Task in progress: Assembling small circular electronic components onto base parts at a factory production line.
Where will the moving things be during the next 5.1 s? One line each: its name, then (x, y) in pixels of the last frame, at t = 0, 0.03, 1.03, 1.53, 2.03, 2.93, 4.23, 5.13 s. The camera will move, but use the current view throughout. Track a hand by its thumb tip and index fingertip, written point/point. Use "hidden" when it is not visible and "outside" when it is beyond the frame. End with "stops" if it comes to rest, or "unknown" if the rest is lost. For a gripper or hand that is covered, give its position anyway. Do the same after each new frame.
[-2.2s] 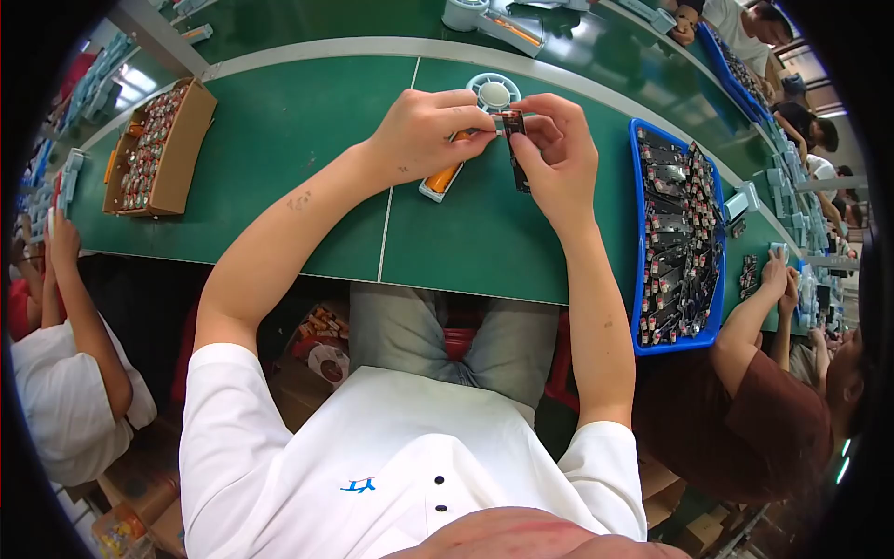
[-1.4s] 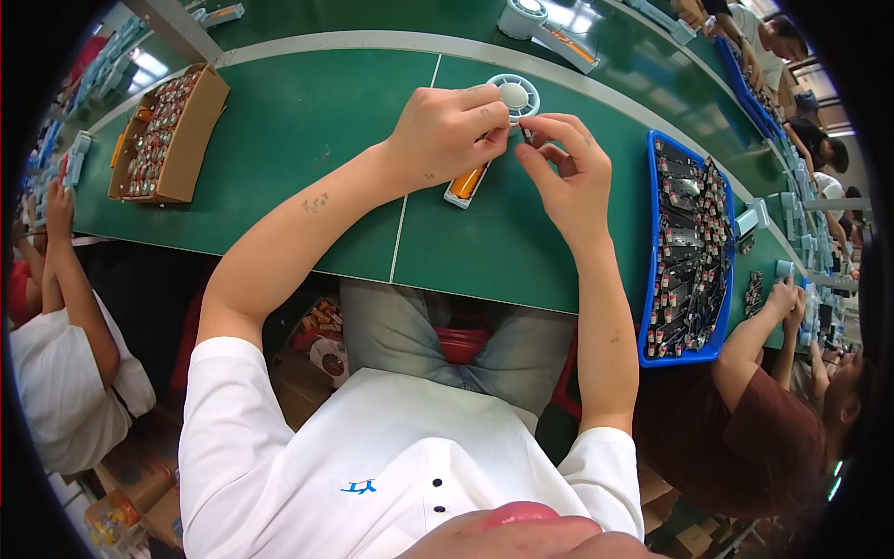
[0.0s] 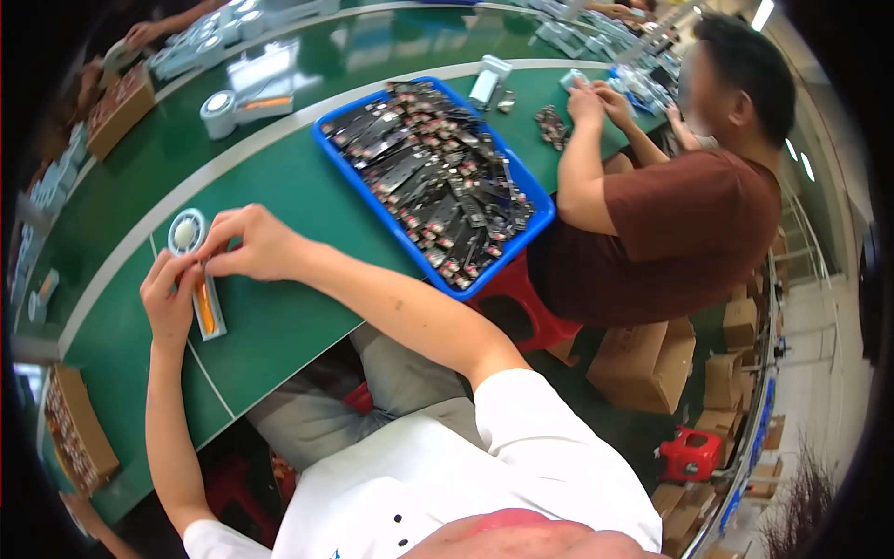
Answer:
light blue handheld fan body: (198, 277) (195, 277) (197, 269) (215, 260) (212, 263) (214, 266) (218, 253) (230, 243)
black circuit board strip: (212, 257) (213, 257) (249, 281) (222, 284) (210, 293) (205, 283) (208, 279) (190, 299)
left hand: (195, 268)/(194, 261) (193, 270)/(192, 263) (197, 260)/(193, 262) (207, 262)/(199, 258) (200, 265)/(199, 260) (199, 270)/(205, 274) (210, 256)/(194, 262) (214, 262)/(195, 266)
right hand: (212, 271)/(201, 262) (211, 272)/(201, 264) (209, 265)/(200, 265) (224, 241)/(215, 237) (226, 259)/(213, 247) (230, 262)/(220, 254) (237, 262)/(225, 256) (221, 261)/(218, 251)

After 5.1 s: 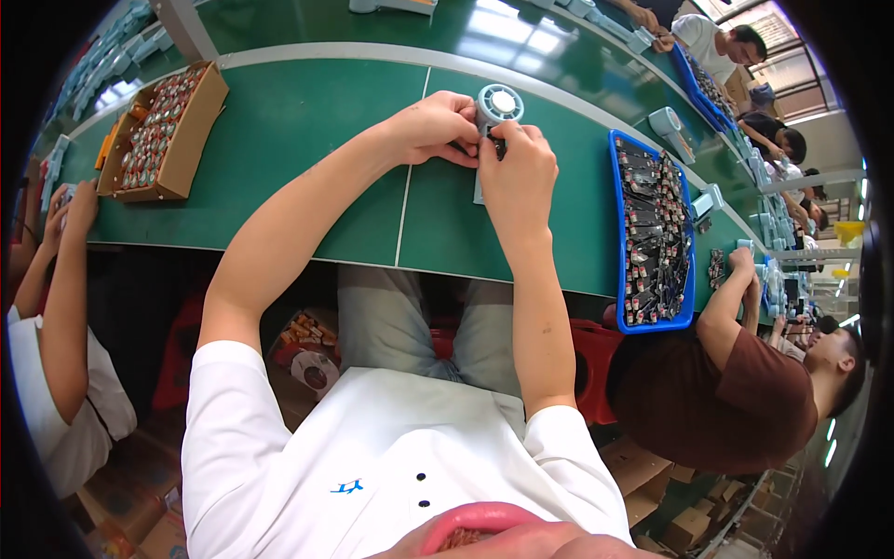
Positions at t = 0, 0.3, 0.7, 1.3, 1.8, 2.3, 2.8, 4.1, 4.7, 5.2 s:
light blue handheld fan body: (493, 140) (474, 126) (524, 129) (493, 78) (531, 17) (626, 78) stops
black circuit board strip: (500, 148) (486, 146) (514, 141) (495, 108) (541, 36) (576, 54) (630, 88) stops
light blue handheld fan body: (391, 4) (391, 4) (391, 4) (391, 4) (391, 4) outside (530, 86) (512, 128) (493, 123) (490, 123)
black circuit board strip: hidden hidden hidden hidden hidden hidden hidden (640, 111) (510, 126) (518, 128)
left hand: (480, 140)/(465, 126) (480, 140)/(463, 127) (499, 131)/(470, 131) (488, 102)/(476, 95) (485, 100)/(469, 114) (489, 116)/(467, 127) (476, 101)/(480, 100) (477, 104)/(491, 100) (474, 98)/(485, 93) (485, 123)/(490, 121)
right hand: (491, 146)/(496, 137) (487, 147)/(494, 140) (488, 139)/(503, 125) (480, 129)/(495, 139) (537, 48)/(553, 65) (501, 30)/(517, 21) (497, 111)/(523, 120) (624, 103)/(638, 106) (507, 122)/(508, 104) (500, 135)/(505, 115)

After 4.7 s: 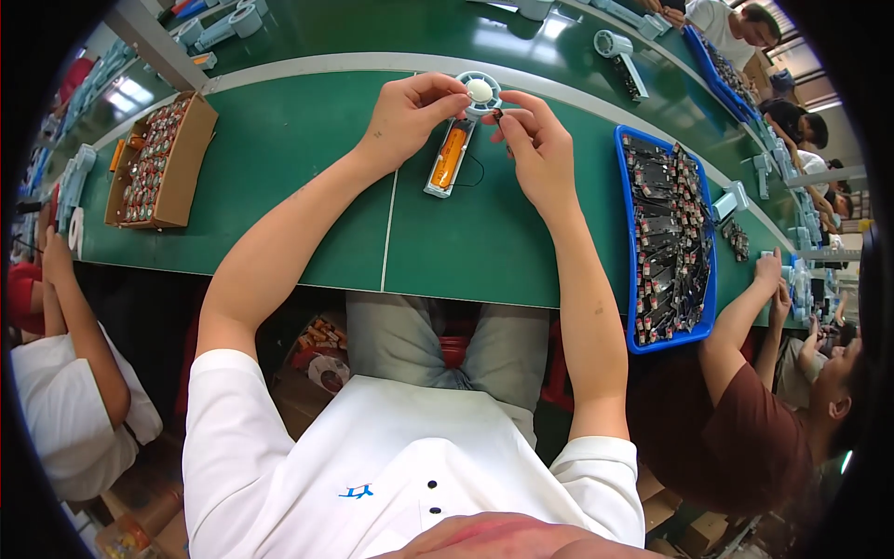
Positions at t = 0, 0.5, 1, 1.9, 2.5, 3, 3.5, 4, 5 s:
light blue handheld fan body: (460, 136) (454, 137) (442, 137) (432, 149) (443, 148) stops
black circuit board strip: (501, 129) (508, 132) (504, 136) (496, 154) (500, 164) (503, 166) (496, 164) (500, 157) (502, 146)
left hand: (460, 102)/(472, 95) (473, 129)/(477, 126) (475, 128)/(478, 125) (475, 125)/(478, 126) (478, 130)/(478, 131) (477, 137)/(481, 126) (475, 131)/(475, 126) (425, 157)/(418, 145) (455, 98)/(457, 81)
right hand: (498, 125)/(499, 105) (489, 141)/(492, 119) (489, 146)/(493, 120) (495, 151)/(498, 126) (500, 144)/(493, 124) (495, 148)/(485, 133) (493, 142)/(481, 126) (494, 126)/(486, 114) (493, 120)/(485, 107)

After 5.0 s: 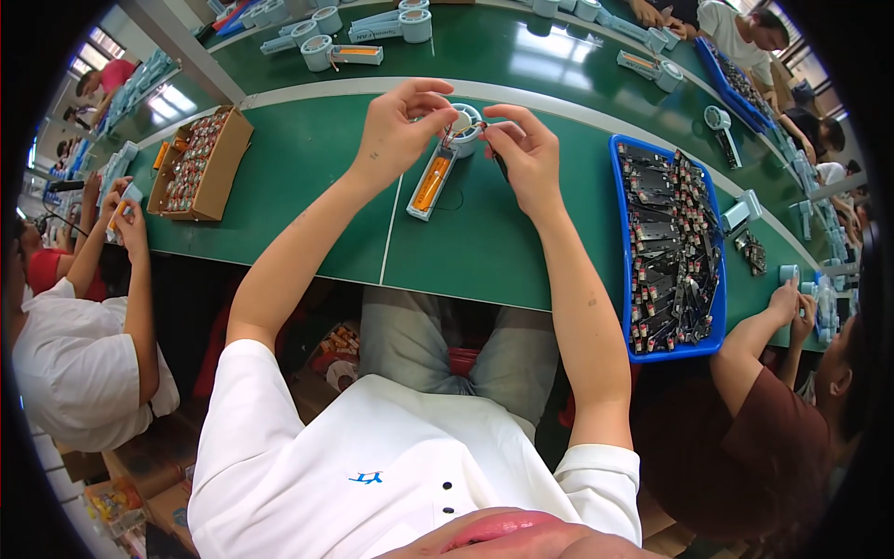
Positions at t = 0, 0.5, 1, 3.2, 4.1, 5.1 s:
black circuit board strip: (497, 158) (493, 148) (494, 163) (479, 152) (478, 168) (470, 168)
left hand: (451, 115)/(452, 100) (463, 145)/(470, 129) (457, 142)/(461, 133) (462, 146)/(462, 144) (466, 152)/(457, 143) (436, 123)/(436, 133)
right hand: (487, 134)/(480, 123) (474, 148)/(469, 136) (488, 145)/(476, 138) (472, 159)/(476, 145) (472, 164)/(471, 148) (445, 160)/(441, 154)

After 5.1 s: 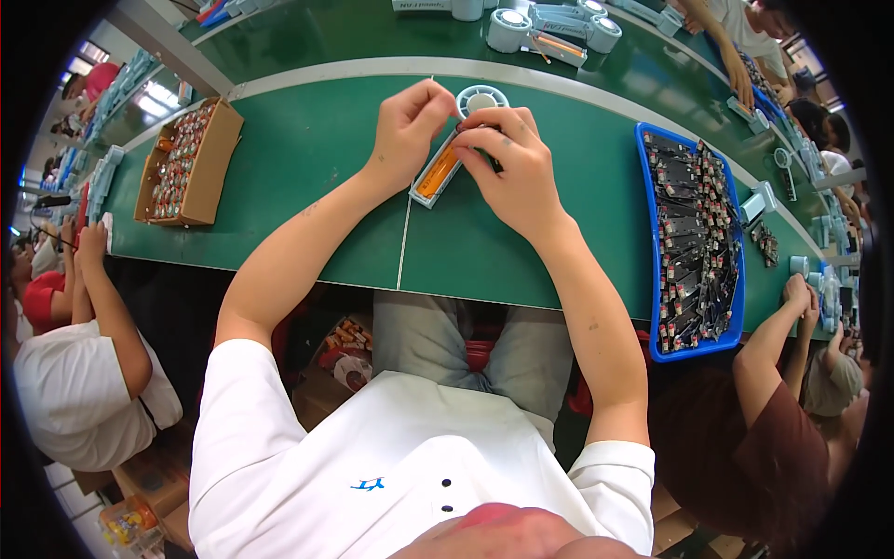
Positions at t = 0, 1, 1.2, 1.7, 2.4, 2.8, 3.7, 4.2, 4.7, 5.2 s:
black circuit board strip: (492, 158) (517, 135) (510, 138) (507, 141) (505, 157) (505, 167) (496, 159) (502, 150) (484, 153) (484, 151)
left hand: (451, 107)/(451, 118) (472, 131)/(479, 125) (474, 133)/(480, 124) (472, 130)/(479, 123) (474, 138)/(477, 129) (474, 137)/(479, 128) (465, 137)/(470, 129) (450, 133)/(458, 128) (450, 128)/(452, 122) (454, 134)/(459, 131)
right hand: (463, 148)/(460, 142) (503, 134)/(499, 119) (496, 136)/(494, 120) (493, 136)/(490, 123) (489, 145)/(484, 133) (488, 145)/(481, 133) (488, 139)/(480, 128) (491, 142)/(488, 134) (479, 148)/(476, 140) (482, 156)/(472, 145)

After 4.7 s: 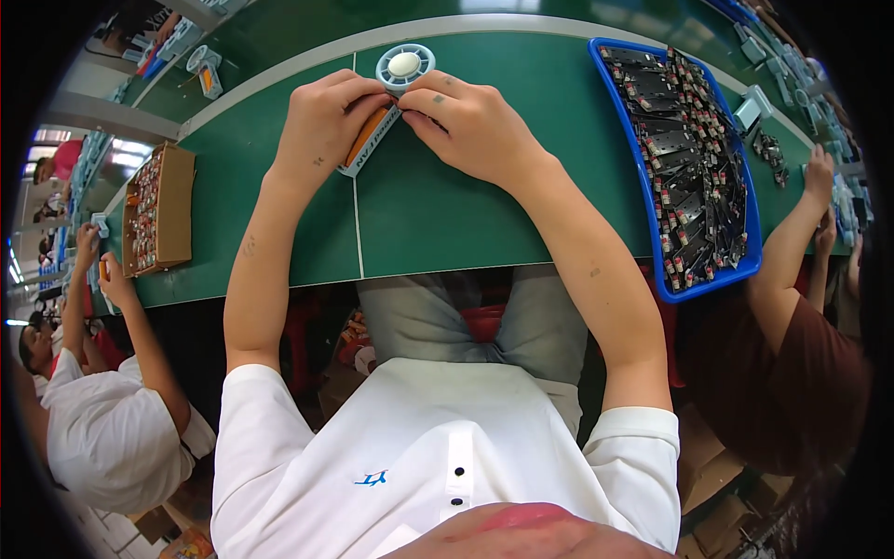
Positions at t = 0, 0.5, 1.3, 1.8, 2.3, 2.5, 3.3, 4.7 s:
light blue handheld fan body: (383, 112) (376, 115) (383, 117) (382, 111) (386, 117) (390, 109) (330, 26) outside
black circuit board strip: (423, 116) (405, 114) (407, 111) (395, 125) (397, 123) (405, 116) (331, 42) outside
left hand: (382, 101)/(383, 95) (388, 106)/(392, 101) (393, 117)/(398, 61) (431, 125)/(411, 56) (430, 122)/(411, 56) (431, 110)/(404, 45) (375, 57)/(380, 51) (444, 114)/(394, 140)
right hand: (417, 112)/(410, 105) (424, 119)/(407, 112) (436, 108)/(428, 93) (431, 112)/(426, 98) (431, 111)/(428, 92) (433, 111)/(440, 96) (374, 35)/(386, 19) (633, 52)/(625, 34)

